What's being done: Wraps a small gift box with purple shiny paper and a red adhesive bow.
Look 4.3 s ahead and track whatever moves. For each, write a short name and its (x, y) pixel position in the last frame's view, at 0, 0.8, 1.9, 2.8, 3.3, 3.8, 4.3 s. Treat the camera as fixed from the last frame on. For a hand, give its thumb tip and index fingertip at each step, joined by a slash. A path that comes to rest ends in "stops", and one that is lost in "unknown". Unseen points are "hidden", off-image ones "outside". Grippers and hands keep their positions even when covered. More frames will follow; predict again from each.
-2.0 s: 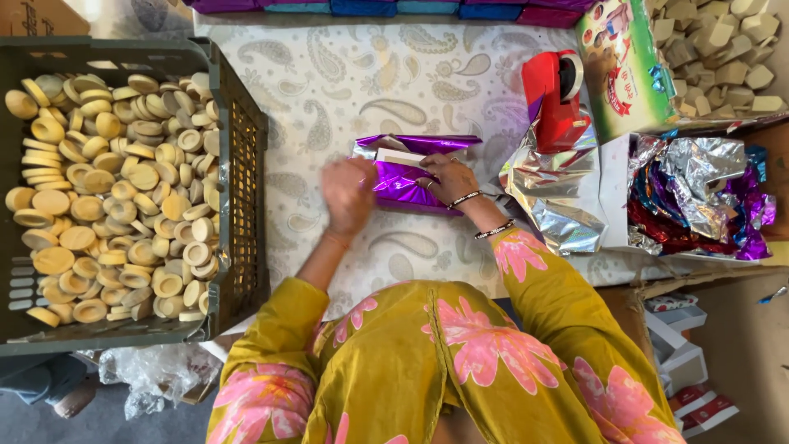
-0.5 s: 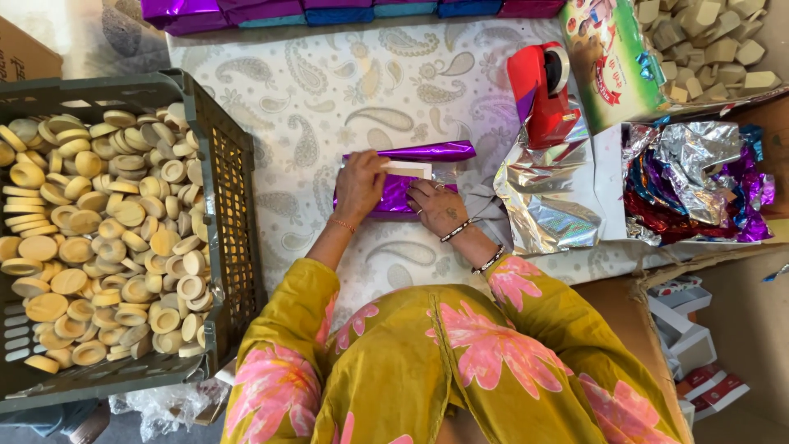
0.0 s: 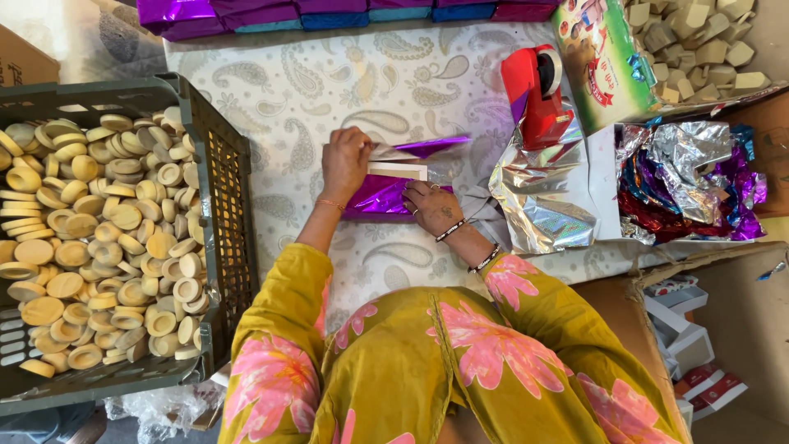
left hand: (369, 150)/(368, 150) (394, 193)/(393, 151) (377, 188)/(385, 183) (385, 220)/(389, 189) (388, 221)/(389, 194) (388, 220)/(391, 196) (387, 214)/(391, 197)
right hand: (407, 204)/(404, 193) (405, 204)/(404, 193) (409, 206)/(401, 190) (407, 205)/(406, 196) (422, 191)/(410, 176) (435, 209)/(425, 200) (411, 214)/(400, 200)

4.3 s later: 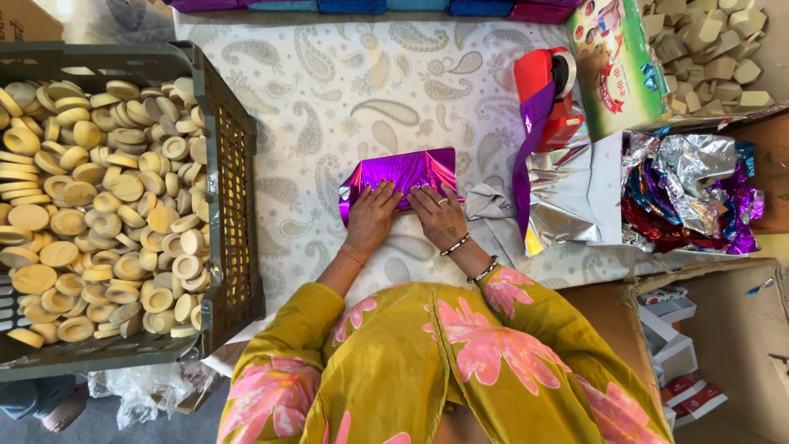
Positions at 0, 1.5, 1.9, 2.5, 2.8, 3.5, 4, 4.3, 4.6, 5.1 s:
small box in shiny purple foil: (398, 180) (401, 181) (399, 164) (404, 159) stops
left hand: (395, 211)/(400, 193) (382, 218)/(390, 201) (386, 200)/(393, 186) (389, 197)/(394, 184) stops
right hand: (420, 212)/(410, 197) (421, 212)/(409, 200) (435, 188)/(427, 174) (567, 153)/(568, 147) (584, 121)/(588, 119) (563, 117)/(566, 118) (572, 112)/(572, 112) (570, 125)/(576, 117) (569, 128)/(578, 123) (585, 124)/(572, 135)

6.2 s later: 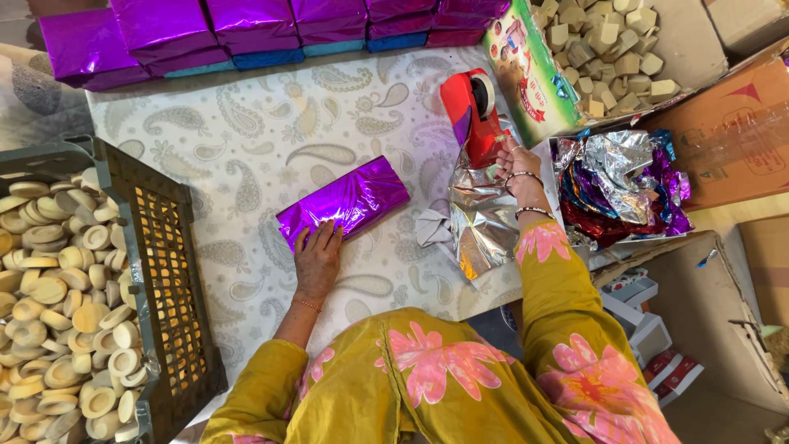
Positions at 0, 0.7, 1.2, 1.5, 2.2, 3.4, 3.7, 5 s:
piece of clear tape: hidden (502, 139) (498, 154) (394, 210) (363, 223) hidden hidden hidden
right hand: (510, 137)/(504, 147) (502, 145)/(502, 149) (496, 158)/(497, 160) (389, 202)/(391, 205) (361, 221)/(369, 228) (399, 243)/(401, 250) (404, 252)/(403, 255) (520, 129)/(524, 130)

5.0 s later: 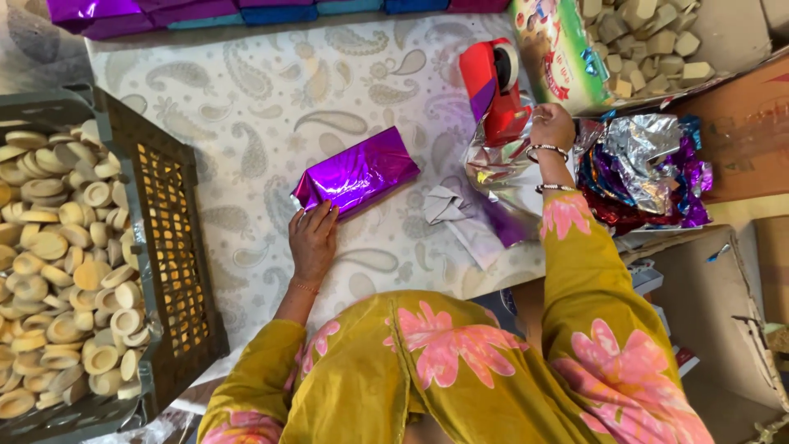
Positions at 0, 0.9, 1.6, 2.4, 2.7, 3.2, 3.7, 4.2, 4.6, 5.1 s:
piece of clear tape: hidden hidden hidden hidden (522, 113) (524, 114) (531, 136) (361, 207) (348, 206) (348, 208)
left hand: (335, 223)/(336, 208) (336, 222)/(339, 206) (336, 221)/(339, 207) (338, 220)/(340, 207) (338, 220)/(340, 207) (338, 220)/(339, 207) (337, 221)/(341, 208) (337, 218)/(324, 196) stops
right hand: (537, 107)/(541, 108) (518, 103)/(520, 100) (524, 103)/(522, 99) (528, 120)/(531, 120) (522, 118)/(523, 121) (522, 119)/(520, 126) (529, 136)/(526, 142) (357, 203)/(360, 206) (343, 202)/(349, 207) (344, 207)/(357, 209)

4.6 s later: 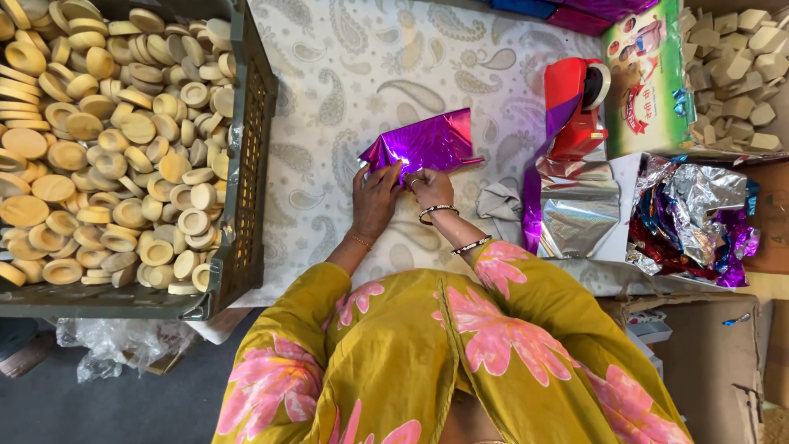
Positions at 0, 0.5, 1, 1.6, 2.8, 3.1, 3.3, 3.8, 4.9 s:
left hand: (400, 187)/(398, 161) (402, 188)/(399, 164) (403, 188)/(399, 164) (440, 187)/(442, 158) (446, 179)/(450, 151) (447, 176)/(450, 149) (446, 176)/(449, 152) stops
right hand: (405, 175)/(407, 182) (405, 180)/(414, 186) (417, 192)/(422, 195) (447, 208)/(451, 223) (605, 140)/(606, 143) (595, 139)/(599, 140) (588, 137)/(592, 139) (594, 141)/(594, 138) (598, 150)/(595, 156)

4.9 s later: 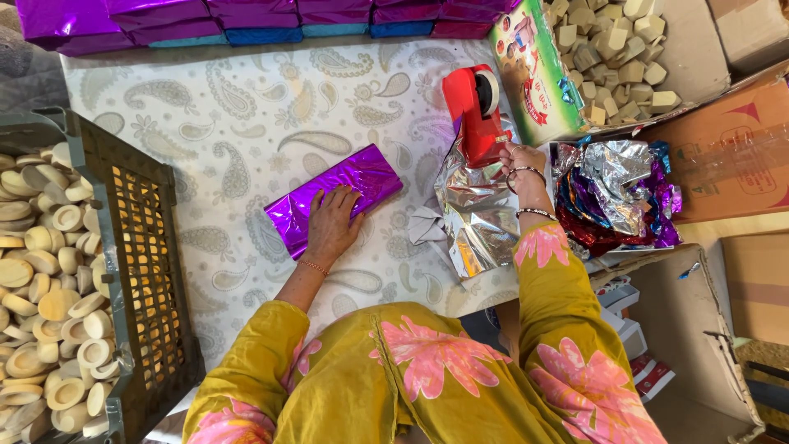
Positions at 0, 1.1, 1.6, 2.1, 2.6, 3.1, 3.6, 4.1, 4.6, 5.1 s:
piece of clear tape: (503, 139) (415, 186) (385, 198) (377, 195) (374, 195) (372, 197) hidden hidden hidden hidden
left hand: (362, 216)/(356, 193) (362, 217)/(360, 193) (351, 220)/(371, 196) (351, 216)/(359, 188) (353, 216)/(358, 197) (352, 217)/(359, 198) (354, 216)/(360, 198) (360, 219)/(360, 195) (364, 300)/(371, 292) (300, 256)/(302, 248)
right hand: (507, 140)/(507, 146) (413, 179)/(412, 180) (385, 195)/(385, 198) (378, 191)/(379, 195) (372, 194)/(375, 198) (373, 196)/(381, 200) (374, 199)/(389, 207) (394, 222)/(403, 230) (390, 243)/(403, 245) (390, 244)/(403, 246)

